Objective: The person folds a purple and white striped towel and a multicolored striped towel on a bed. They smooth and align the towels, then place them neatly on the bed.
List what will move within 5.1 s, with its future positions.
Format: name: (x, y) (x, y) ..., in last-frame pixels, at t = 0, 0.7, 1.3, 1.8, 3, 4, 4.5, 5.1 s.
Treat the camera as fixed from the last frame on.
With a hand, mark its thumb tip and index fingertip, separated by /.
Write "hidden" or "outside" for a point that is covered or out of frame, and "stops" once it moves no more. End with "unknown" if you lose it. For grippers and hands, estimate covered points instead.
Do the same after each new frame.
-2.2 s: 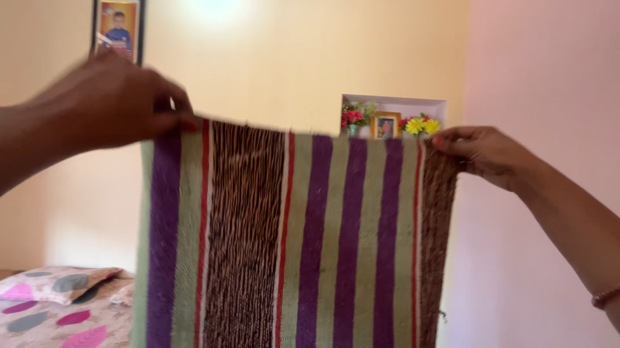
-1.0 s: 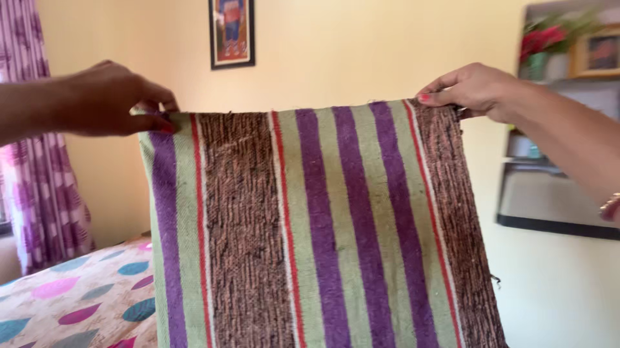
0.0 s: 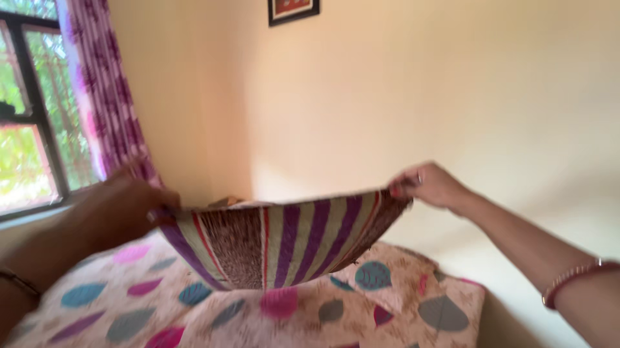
green, purple and brown striped towel: (276, 242) outside outside outside outside outside outside outside
left hand: (172, 222)/(185, 223) outside outside outside outside outside outside outside
right hand: (395, 196)/(391, 191) outside outside (359, 320)/(359, 317) outside outside outside outside

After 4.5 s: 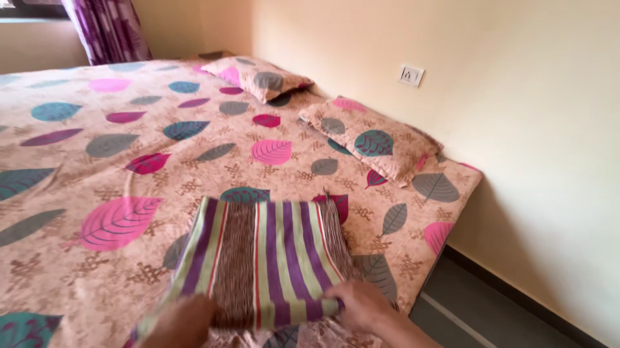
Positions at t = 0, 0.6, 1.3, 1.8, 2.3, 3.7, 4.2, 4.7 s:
green, purple and brown striped towel: (262, 261) (269, 341) (263, 326) (268, 308) outside hidden hidden outside
left hand: (201, 308)/(216, 302) (195, 334)/(212, 329) (243, 319)/(238, 292) (238, 299)/(230, 274) unknown
right hand: (346, 308)/(327, 296) (344, 299)/(330, 297) (276, 304)/(276, 287) (294, 295)/(289, 260) (40, 128)/(154, 61) unknown

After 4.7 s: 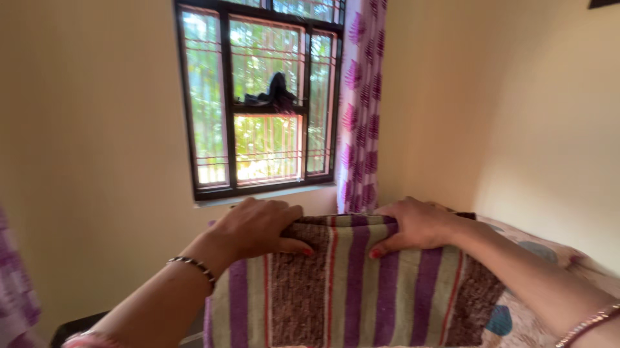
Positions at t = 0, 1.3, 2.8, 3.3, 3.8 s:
green, purple and brown striped towel: (349, 285) (361, 308) outside (351, 328) hidden
left hand: (313, 255)/(292, 232) (328, 293)/(337, 288) (314, 316)/(322, 301) (353, 310)/(367, 304) outside
right hand: (378, 256)/(384, 235) (375, 344)/(382, 327) outside/(338, 343) (392, 318)/(394, 311) outside

